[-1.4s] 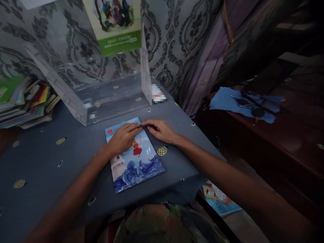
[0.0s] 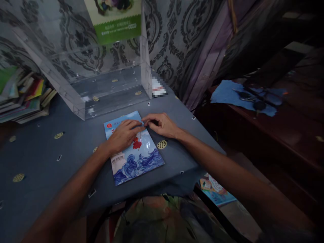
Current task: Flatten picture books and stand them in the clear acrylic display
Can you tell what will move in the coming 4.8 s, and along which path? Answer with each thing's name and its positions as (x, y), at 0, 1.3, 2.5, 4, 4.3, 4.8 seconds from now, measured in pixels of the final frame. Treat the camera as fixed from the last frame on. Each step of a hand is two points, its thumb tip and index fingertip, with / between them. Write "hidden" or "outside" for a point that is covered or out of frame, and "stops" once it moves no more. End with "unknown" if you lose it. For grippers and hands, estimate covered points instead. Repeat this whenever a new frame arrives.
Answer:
left hand: (136, 132)/(146, 129) (143, 144)/(150, 139) (153, 165)/(156, 153) (139, 186)/(149, 170) (140, 187)/(150, 171) (130, 197)/(135, 180)
right hand: (149, 123)/(140, 123) (155, 136)/(144, 135) (161, 152)/(151, 151) (156, 179)/(150, 164) (153, 182)/(148, 166) (146, 186)/(141, 170)

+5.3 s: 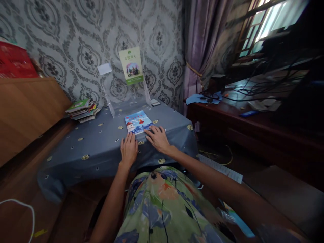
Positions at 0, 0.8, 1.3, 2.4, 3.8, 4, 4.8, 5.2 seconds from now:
left hand: (136, 141)/(135, 134) (138, 138)/(133, 131) (138, 134)/(133, 128) (134, 130)/(136, 130) (148, 116)/(150, 117) (147, 114)/(148, 115) (131, 114)/(132, 115) (139, 112)/(141, 112)
right hand: (147, 136)/(144, 130) (143, 134)/(143, 128) (141, 130)/(141, 125) (146, 130)/(143, 126) (146, 111)/(142, 112) (144, 109)/(141, 110) (145, 109)/(142, 107) (145, 107)/(143, 106)

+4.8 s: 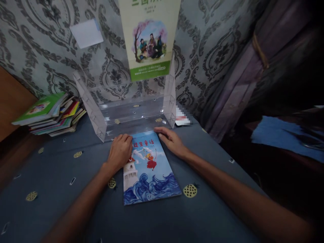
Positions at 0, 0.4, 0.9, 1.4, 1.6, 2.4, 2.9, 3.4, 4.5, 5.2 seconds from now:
left hand: (131, 141)/(132, 141) (147, 139)/(150, 137) (151, 138)/(156, 133) (152, 138)/(158, 133) (156, 142)/(158, 135) (168, 175)/(173, 171) (175, 196)/(182, 193) (135, 148)/(136, 141) (127, 145)/(128, 139) (127, 143)/(127, 136)
right hand: (159, 135)/(152, 130) (159, 131)/(154, 126) (160, 128)/(155, 125) (160, 128)/(155, 125) (160, 128)/(154, 126) (158, 129)/(154, 130) (159, 129)/(154, 132) (158, 137)/(152, 135) (157, 144)/(150, 141) (156, 145)/(153, 143)

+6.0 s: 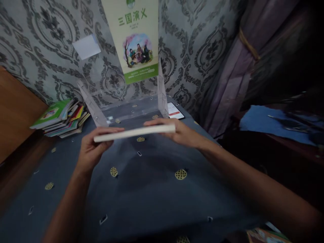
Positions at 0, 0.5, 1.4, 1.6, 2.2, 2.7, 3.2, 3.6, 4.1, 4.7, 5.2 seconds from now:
blue picture book with waves on the cover: (135, 133) (149, 156) (150, 155) (150, 155) (150, 155) (150, 155) (150, 155) (150, 155) (150, 155) (150, 169) (157, 206)
left hand: (114, 138)/(116, 131) (128, 178)/(146, 172) (133, 142)/(133, 137) (134, 141)/(136, 135) (147, 136)/(155, 129) (148, 136)/(157, 131) (152, 152)/(164, 147) (157, 177)/(174, 174) (139, 185)/(149, 173) (139, 212)/(142, 182) outside/(144, 226)
right hand: (154, 132)/(145, 128) (161, 159)/(152, 156) (165, 144)/(153, 141) (163, 144)/(153, 140) (164, 144)/(152, 141) (168, 141)/(154, 133) (169, 141)/(157, 131) (167, 142)/(156, 138) (165, 166)/(158, 160) (176, 211)/(163, 183) (201, 242)/(180, 229)

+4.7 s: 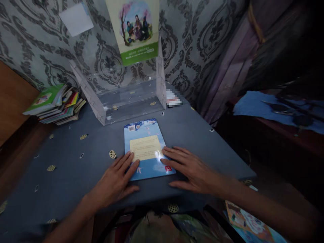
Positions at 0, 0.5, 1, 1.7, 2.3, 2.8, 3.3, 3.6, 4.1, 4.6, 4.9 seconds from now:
blue picture book with waves on the cover: (147, 148) (153, 177) (133, 134) (137, 143) (134, 151) (129, 153) stops
left hand: (137, 185)/(139, 161) (130, 209)/(141, 194) (85, 111)/(100, 126) (125, 120)/(124, 118) (150, 132)/(143, 131) (151, 141)/(145, 137) (147, 145)/(145, 144) (149, 143)/(145, 144) stops
right hand: (170, 183)/(159, 161) (189, 203)/(172, 194) (159, 132)/(156, 135) (145, 130)/(150, 131) (148, 142)/(148, 142) (158, 125)/(156, 127) (157, 127)/(153, 126) (157, 126)/(153, 125) stops

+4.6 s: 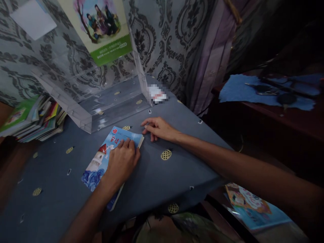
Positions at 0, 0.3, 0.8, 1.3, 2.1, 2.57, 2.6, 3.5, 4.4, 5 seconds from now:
blue picture book with waves on the cover: (113, 164) (113, 164) (113, 165) (117, 163) (120, 149) (121, 144) stops
left hand: (136, 147)/(133, 148) (135, 146)/(133, 148) (131, 146)/(130, 146) (115, 143)/(112, 140) (110, 139)/(110, 138) (111, 139)/(112, 139) (112, 139)/(112, 139) (140, 163)/(142, 154) (139, 163)/(140, 156) (140, 167)/(142, 155)
right hand: (145, 129)/(140, 127) (145, 127)/(140, 125) (140, 138)/(135, 136) (138, 135)/(132, 127) (132, 129)/(125, 122) (133, 126)/(127, 120) (133, 127)/(127, 120) (139, 142)/(131, 138) (142, 159)/(129, 137) (144, 166)/(128, 135)

